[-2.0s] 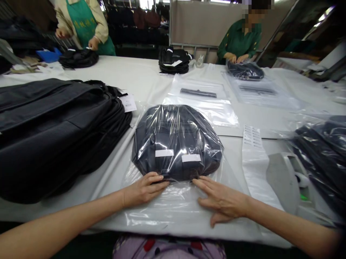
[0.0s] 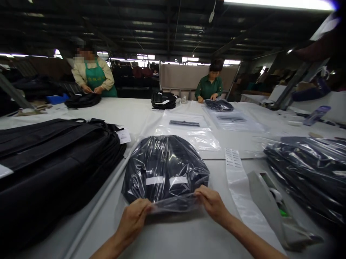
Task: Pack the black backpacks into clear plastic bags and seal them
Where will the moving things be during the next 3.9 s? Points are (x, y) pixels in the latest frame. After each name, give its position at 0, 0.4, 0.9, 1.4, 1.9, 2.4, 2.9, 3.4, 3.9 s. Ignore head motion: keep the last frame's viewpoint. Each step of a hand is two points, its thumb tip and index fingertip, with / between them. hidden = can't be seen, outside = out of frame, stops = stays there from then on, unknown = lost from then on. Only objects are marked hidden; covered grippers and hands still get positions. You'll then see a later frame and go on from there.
left hand: (149, 205)/(154, 209) (154, 188)/(151, 204) (154, 188)/(151, 203) (156, 187)/(152, 202) (155, 186)/(152, 203) (151, 187)/(152, 207) (144, 186)/(151, 191) (124, 221)/(130, 216) (117, 197)/(117, 207)
right hand: (198, 193)/(196, 199) (197, 178)/(196, 194) (211, 194)/(209, 196) (206, 177)/(209, 178) (157, 190)/(151, 182) (152, 200)/(153, 202) (154, 196)/(157, 202) (155, 193)/(158, 200) (151, 188)/(153, 193)

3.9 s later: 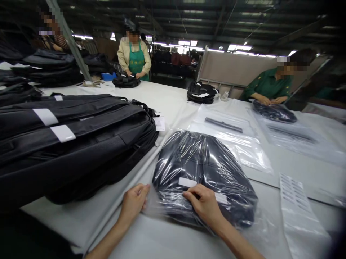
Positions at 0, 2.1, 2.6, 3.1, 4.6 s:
black backpack in clear plastic bag: (202, 177) hidden (202, 168) (202, 176) (197, 171)
piece of clear tape: hidden outside outside outside (219, 191)
right hand: (186, 192)/(187, 198) outside outside outside (224, 182)/(223, 192)

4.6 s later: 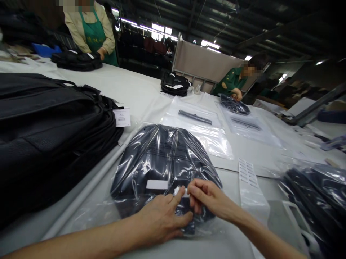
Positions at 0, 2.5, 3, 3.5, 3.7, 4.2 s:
black backpack in clear plastic bag: (165, 173) hidden hidden (167, 186) (165, 184) (161, 182)
piece of clear tape: hidden outside outside (258, 258) (152, 225) (132, 195)
right hand: (191, 183)/(191, 192) outside outside (245, 255)/(237, 247) (158, 234)/(159, 238) (136, 205)/(138, 204)

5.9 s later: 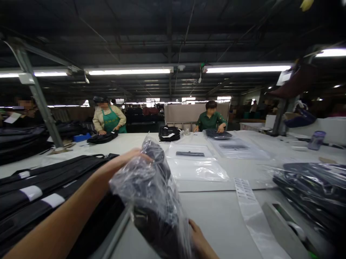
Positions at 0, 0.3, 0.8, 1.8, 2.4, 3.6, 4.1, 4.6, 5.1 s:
black backpack in clear plastic bag: (157, 201) (173, 211) (198, 225) (178, 224) (186, 187) stops
white strip of barcode labels: (254, 219) (254, 219) (254, 219) (254, 219) (255, 210) (242, 194) (245, 198) (245, 196) (249, 200)
right hand: (183, 221)/(182, 222) (226, 202)/(217, 206) (244, 215)/(240, 215) (226, 232)/(224, 222) (242, 216)/(240, 207) (244, 185)/(246, 182) (245, 185)/(244, 179) (246, 183)/(243, 179) (245, 180)/(244, 179)

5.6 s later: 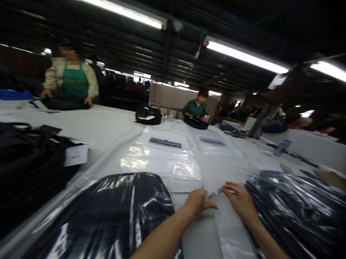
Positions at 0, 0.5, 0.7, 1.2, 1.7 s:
black backpack in clear plastic bag: (111, 219) (111, 219) outside (93, 245) (76, 247)
white strip of barcode labels: (227, 223) (201, 210) (193, 220) stops
small white barcode sticker: (218, 191) (217, 181) (166, 195) (118, 205) (114, 206)
left hand: (218, 209)/(211, 199) (192, 204)/(192, 200) outside/(133, 219) outside/(146, 244) (114, 252)/(121, 219)
right hand: (227, 189)/(226, 188) (215, 186)/(215, 186) (168, 194)/(169, 194) (120, 202)/(121, 205) (123, 203)/(123, 205)

